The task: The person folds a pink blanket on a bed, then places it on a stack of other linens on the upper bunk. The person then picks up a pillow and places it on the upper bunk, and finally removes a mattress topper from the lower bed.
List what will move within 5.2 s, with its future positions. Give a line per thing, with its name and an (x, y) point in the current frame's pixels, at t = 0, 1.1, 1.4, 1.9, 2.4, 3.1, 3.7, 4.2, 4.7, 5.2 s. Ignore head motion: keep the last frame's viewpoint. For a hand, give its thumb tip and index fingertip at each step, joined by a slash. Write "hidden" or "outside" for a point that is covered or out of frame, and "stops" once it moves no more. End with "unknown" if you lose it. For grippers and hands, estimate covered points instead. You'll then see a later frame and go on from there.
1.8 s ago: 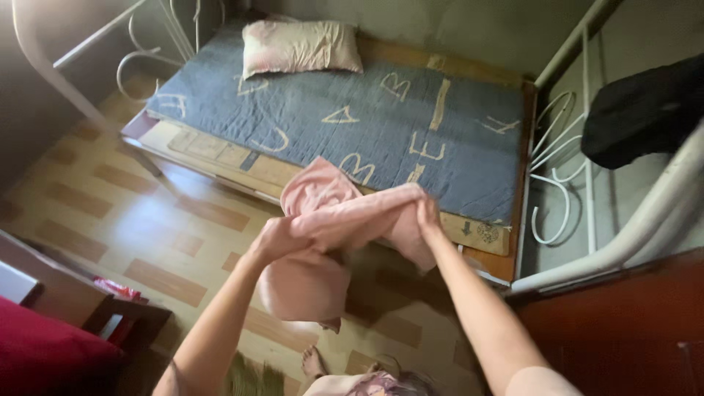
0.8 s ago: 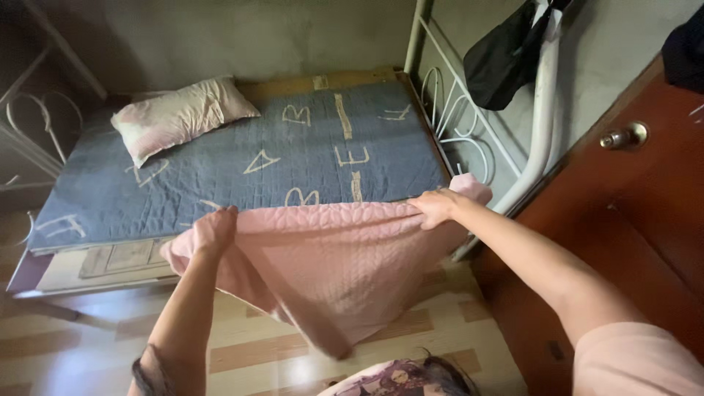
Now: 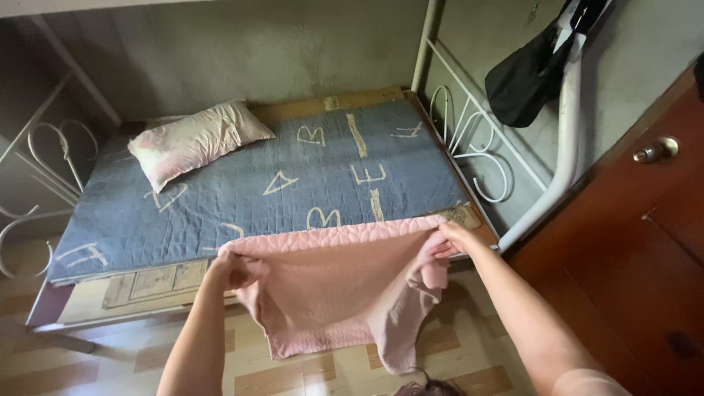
pink blanket: (336, 284) (322, 214) (319, 178) (301, 93) (321, 200) (319, 215) (318, 215) (322, 231) (312, 223) (312, 223)
left hand: (239, 253)/(249, 260) (212, 137)/(225, 135) (210, 76)/(224, 72) (180, 51)/(196, 46) (229, 238)/(227, 226) (227, 237)/(226, 236) (230, 245)/(229, 241) (276, 243)/(282, 239) (323, 235)/(327, 228) (345, 232)/(343, 225)
right hand: (440, 221)/(433, 238) (387, 108)/(378, 112) (388, 53)/(378, 60) (401, 32)/(400, 27) (403, 201)/(395, 200) (395, 203)/(385, 203) (391, 215)/(391, 220) (396, 258)/(393, 258) (436, 248)/(432, 246) (463, 225)/(449, 216)

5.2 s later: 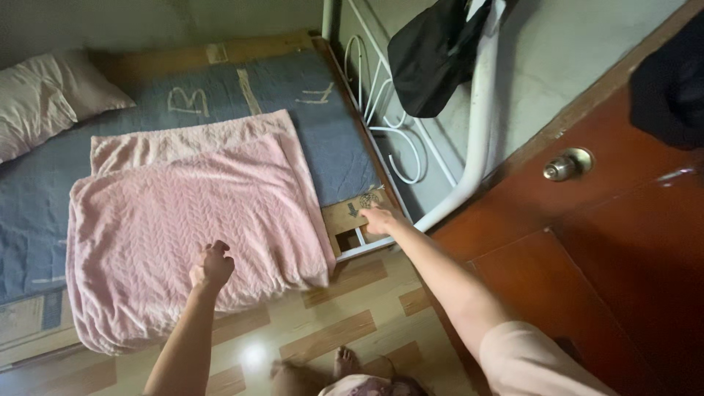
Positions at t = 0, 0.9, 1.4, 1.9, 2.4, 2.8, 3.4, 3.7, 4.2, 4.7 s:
pink blanket: (198, 229) (198, 229) (198, 229) (198, 229) (198, 229) (198, 229) (204, 219) (203, 222) (206, 223) (207, 207)
left hand: (227, 259)/(225, 248) (234, 231)/(232, 223) (225, 224)/(222, 215) (203, 222)/(200, 213) (218, 205)/(214, 197) (210, 194)/(204, 183) (182, 188)/(183, 177) (171, 189)/(168, 180) (150, 195)/(141, 195) (129, 182)/(120, 180)
right hand: (373, 227)/(359, 214) (331, 220)/(312, 211) (309, 195)/(293, 188) (284, 200)/(266, 198) (283, 181)/(271, 174) (287, 167)/(273, 161) (286, 168)/(290, 147) (288, 170)/(298, 147) (292, 169)/(299, 167) (300, 151)/(301, 149)

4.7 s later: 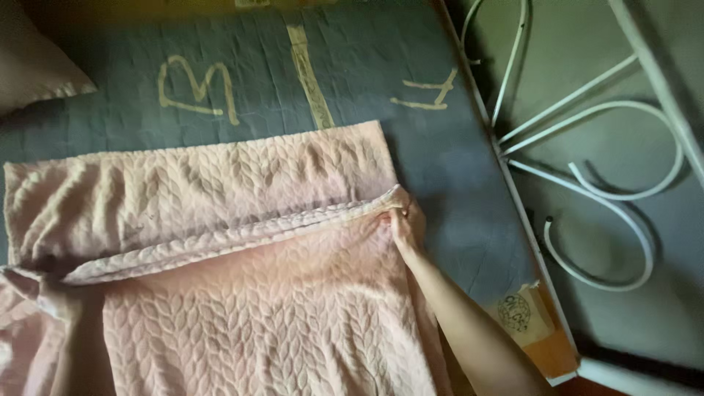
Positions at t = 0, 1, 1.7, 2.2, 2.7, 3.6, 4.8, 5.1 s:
pink blanket: (215, 291) (224, 287) (264, 280) (257, 263) (256, 261) (239, 279) (236, 316) (231, 313)
left hand: (51, 260)/(29, 254) (154, 229)/(142, 224) (76, 253)/(59, 256) (65, 202)/(29, 214) (17, 217)/outside (130, 272)/(88, 261) outside/(291, 386) outside/(344, 395)
right hand: (393, 204)/(392, 197) (362, 199)/(368, 169) (195, 237)/(188, 207) (182, 244)/(186, 204) (184, 244)/(183, 204) (192, 249)/(187, 209) (363, 393)/(340, 358) outside/(410, 381)

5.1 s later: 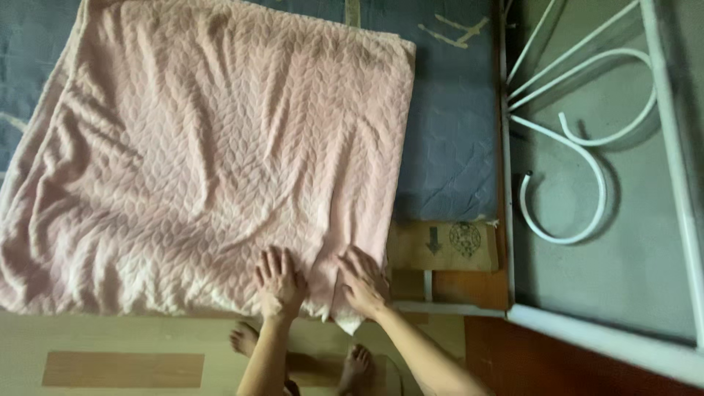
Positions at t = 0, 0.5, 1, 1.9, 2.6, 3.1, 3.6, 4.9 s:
pink blanket: (215, 160) (207, 169) (197, 182) (209, 227) (215, 240) (215, 231) (193, 221) (189, 170)
left hand: (298, 271)/(282, 247) (328, 327)/(318, 303) (344, 370)/(324, 331) outside/(362, 388) outside/(287, 366) outside/(305, 376) outside/(304, 395) (143, 276)/(145, 270)
right hand: (341, 283)/(339, 254) (362, 312)/(380, 300) (352, 307)/(349, 321) (347, 347)/(334, 356) (399, 386)/(374, 383) outside (279, 353)/(274, 346) (302, 282)/(303, 267)

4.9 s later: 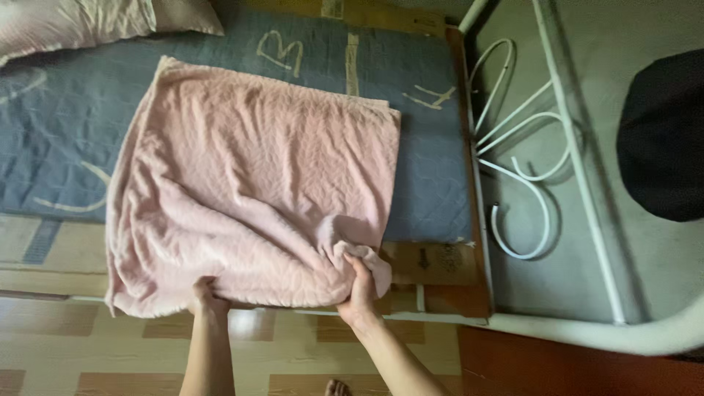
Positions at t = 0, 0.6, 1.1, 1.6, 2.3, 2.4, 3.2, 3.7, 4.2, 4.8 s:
pink blanket: (255, 189) (255, 203) (239, 253) (258, 218) (272, 188) (272, 188) (271, 190) (256, 185) (242, 219) (164, 268)
left hand: (209, 272)/(208, 270) (129, 270)/(140, 259) (53, 325)/(29, 319) (85, 223)/(42, 212) (242, 235)/(234, 206) (254, 245)/(251, 219) (314, 262)/(316, 241) (328, 261)/(330, 217) (293, 310)/(293, 283) outside
right hand: (348, 254)/(345, 248) (369, 284)/(372, 277) (383, 341)/(375, 333) (385, 247)/(379, 246) (367, 242)/(374, 235) (364, 253)/(372, 245) (363, 263)/(365, 268) (341, 244)/(339, 248) (355, 267)/(351, 259) (280, 252)/(274, 236)

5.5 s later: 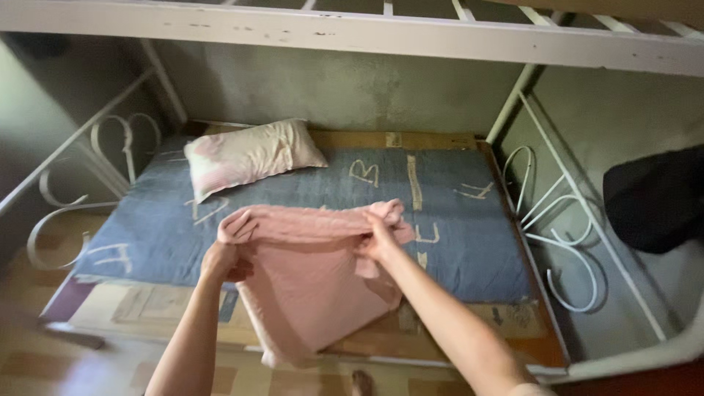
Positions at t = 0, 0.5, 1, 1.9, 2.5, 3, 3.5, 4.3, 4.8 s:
pink blanket: (313, 273) (331, 225) (347, 124) (353, 270) (349, 243) (353, 247) (357, 252) (354, 251) (326, 264)
left hand: (244, 235)/(240, 245) (278, 149)/(268, 138) (267, 121)/(269, 112) (286, 314)/(292, 315) (300, 226)/(289, 221) (305, 273)/(303, 270) (314, 292)/(307, 286) (316, 288)/(312, 288) (268, 283)/(259, 279)
right hand: (365, 211)/(358, 216) (389, 151)/(383, 156) (414, 122)/(405, 118) (400, 315)/(407, 310) (388, 217)/(399, 212) (390, 277)/(394, 276) (368, 298)/(377, 296) (364, 312)/(367, 292) (358, 308)/(353, 305)

